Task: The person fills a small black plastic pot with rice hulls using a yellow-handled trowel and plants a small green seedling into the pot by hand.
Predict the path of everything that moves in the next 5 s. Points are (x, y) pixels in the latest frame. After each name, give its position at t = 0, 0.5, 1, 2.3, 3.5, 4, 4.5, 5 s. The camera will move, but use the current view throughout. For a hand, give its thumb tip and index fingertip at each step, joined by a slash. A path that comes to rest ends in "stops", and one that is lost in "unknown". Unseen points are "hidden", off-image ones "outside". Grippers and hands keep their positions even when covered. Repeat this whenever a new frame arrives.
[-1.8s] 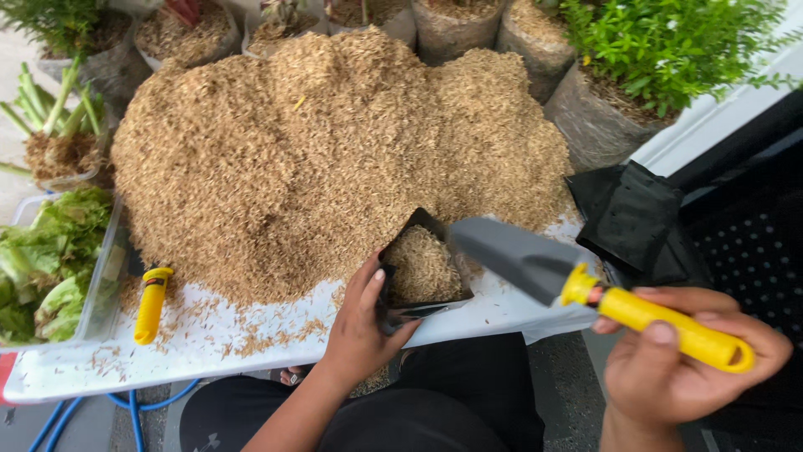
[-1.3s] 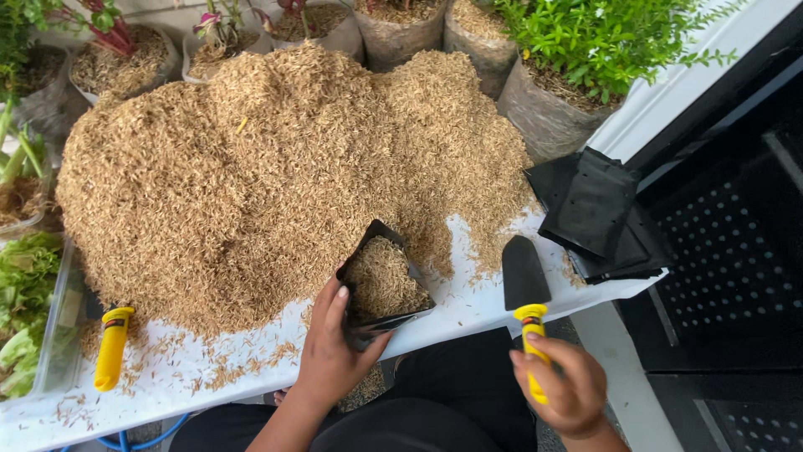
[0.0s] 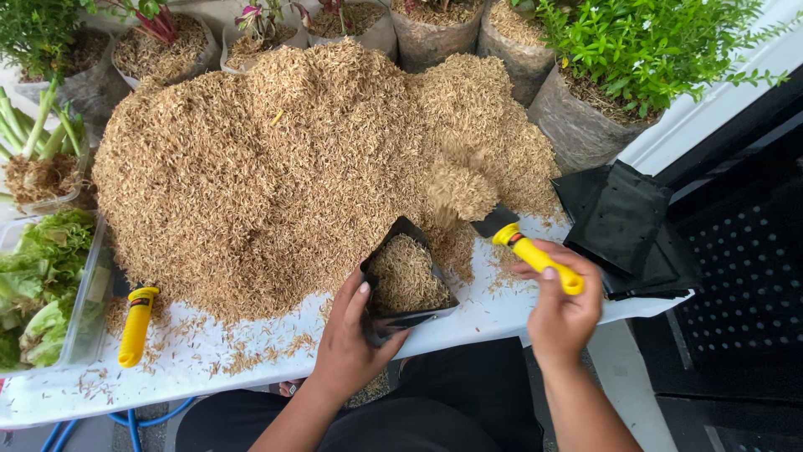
yellow-handled trowel: (508, 235) (541, 254) (504, 280) (548, 304) (550, 244) (556, 273) (540, 274) (489, 218)
right hand: (547, 269)/(553, 257) (630, 275)/(642, 264) (566, 285)/(591, 264) (602, 310)/(615, 306) (633, 255)/(661, 246) (637, 301)/(685, 305) (567, 313)/(594, 316) (517, 241)/(535, 240)

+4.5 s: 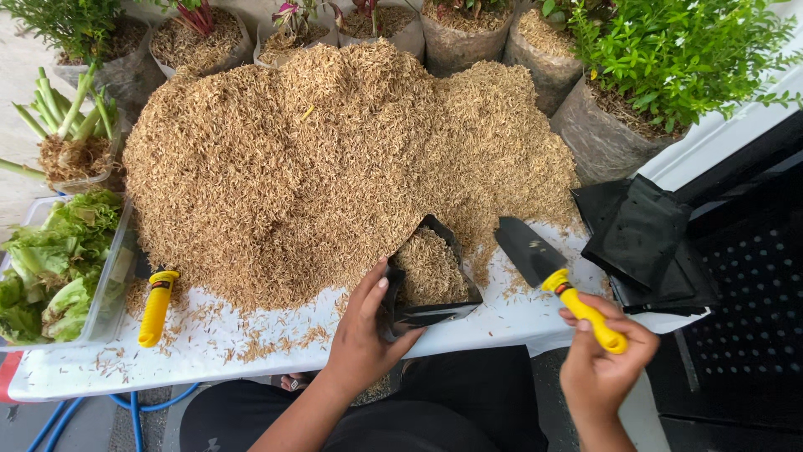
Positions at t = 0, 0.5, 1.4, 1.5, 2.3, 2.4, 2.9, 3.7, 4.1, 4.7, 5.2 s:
yellow-handled trowel: (557, 282) (508, 224) (575, 237) (569, 248) (566, 285) (574, 283) (566, 293) (563, 302) (517, 244) (549, 228) (560, 260)
right hand: (582, 323)/(611, 327) (534, 249)/(553, 248) (658, 256)/(684, 249) (657, 262)/(686, 252) (633, 284)/(697, 281) (647, 288)/(711, 290) (630, 308)/(699, 311) (623, 301)/(648, 302) (552, 268)/(573, 267) (608, 249)/(633, 252) (649, 264)/(683, 258)

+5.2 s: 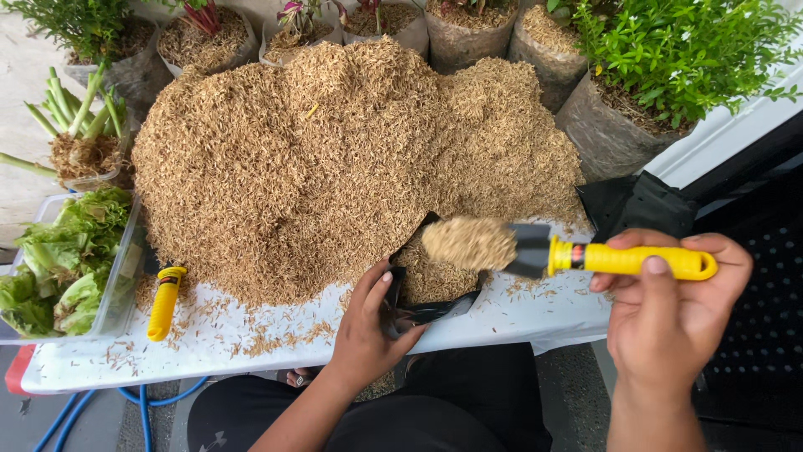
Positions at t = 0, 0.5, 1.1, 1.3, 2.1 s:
yellow-handled trowel: (565, 255) (548, 281) (536, 318) (540, 323) (574, 320)
left hand: (423, 324)/(390, 278) (426, 327)/(392, 278) (429, 337)/(384, 278) (429, 343)/(392, 280) (417, 333)/(389, 306)
right hand: (654, 258)/(689, 252) (632, 293)/(686, 291) (617, 323)/(671, 314) (607, 329)/(664, 320) (658, 341)/(720, 345)

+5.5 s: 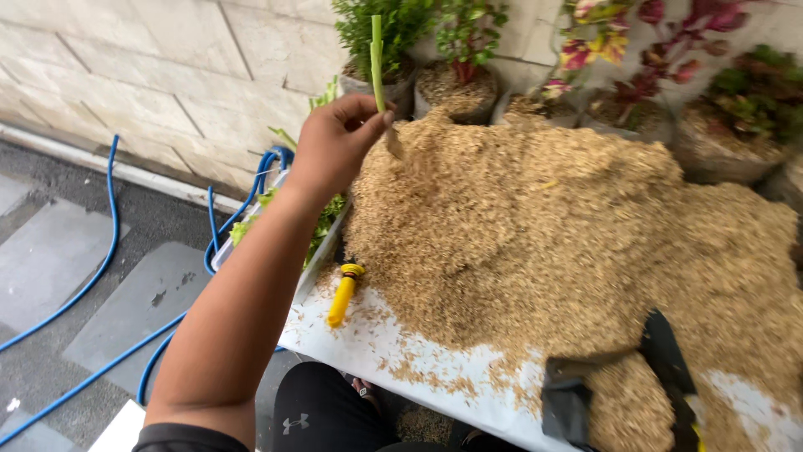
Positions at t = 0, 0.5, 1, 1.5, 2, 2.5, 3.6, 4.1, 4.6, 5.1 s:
small green seedling: (379, 85) (632, 218) outside (688, 438) (680, 437) (670, 441) (646, 446) (657, 445) (664, 436) outside
left hand: (390, 117)/(390, 126) (643, 252)/(649, 239) outside/(734, 451) (664, 446)/(673, 436) (657, 450)/(664, 436) (637, 438)/(649, 422) outside/(565, 359) outside/(570, 362) outside/(577, 368) outside/(579, 372)

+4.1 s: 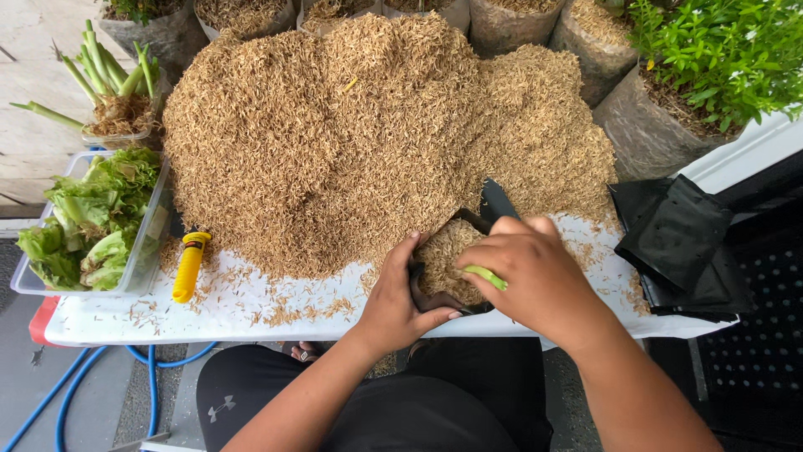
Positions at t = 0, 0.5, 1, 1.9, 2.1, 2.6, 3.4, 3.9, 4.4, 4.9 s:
yellow-handled trowel: (499, 206) (499, 206) (499, 206) (499, 206) (499, 206) (499, 206) (499, 206) (499, 206) (520, 256) (550, 241)
small green seedling: (478, 271) (484, 261) (517, 256) (478, 264) (488, 257) (474, 266) (475, 265) stops
right hand: (469, 272)/(458, 274) (478, 267)/(467, 259) (493, 260)/(491, 254) (468, 267)/(467, 271) (480, 260)/(472, 260) (469, 263)/(454, 264) (468, 268)/(461, 275) (471, 275)/(461, 246) (532, 305)/(545, 269) (580, 282)/(584, 256)

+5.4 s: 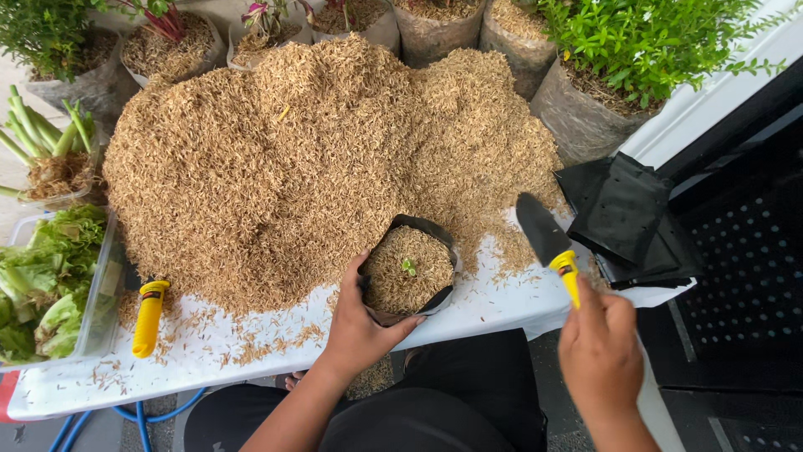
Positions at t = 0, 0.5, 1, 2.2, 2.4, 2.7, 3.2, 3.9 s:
yellow-handled trowel: (562, 260) (480, 232) (507, 219) (527, 231) (574, 220) (532, 263) (479, 224) (561, 214)
left hand: (417, 321)/(363, 255) (420, 325)/(362, 257) (426, 326)/(374, 272) (426, 315)/(366, 254) (423, 317)/(362, 260) (411, 313)/(341, 261) (418, 314)/(355, 260) (423, 314)/(362, 257)
right hand: (574, 310)/(581, 278) (497, 266)/(507, 246) (552, 233)/(565, 226) (586, 251)/(635, 228) (647, 231)/(688, 234) (586, 264)/(610, 257) (517, 231)/(539, 223) (636, 207)/(673, 192)

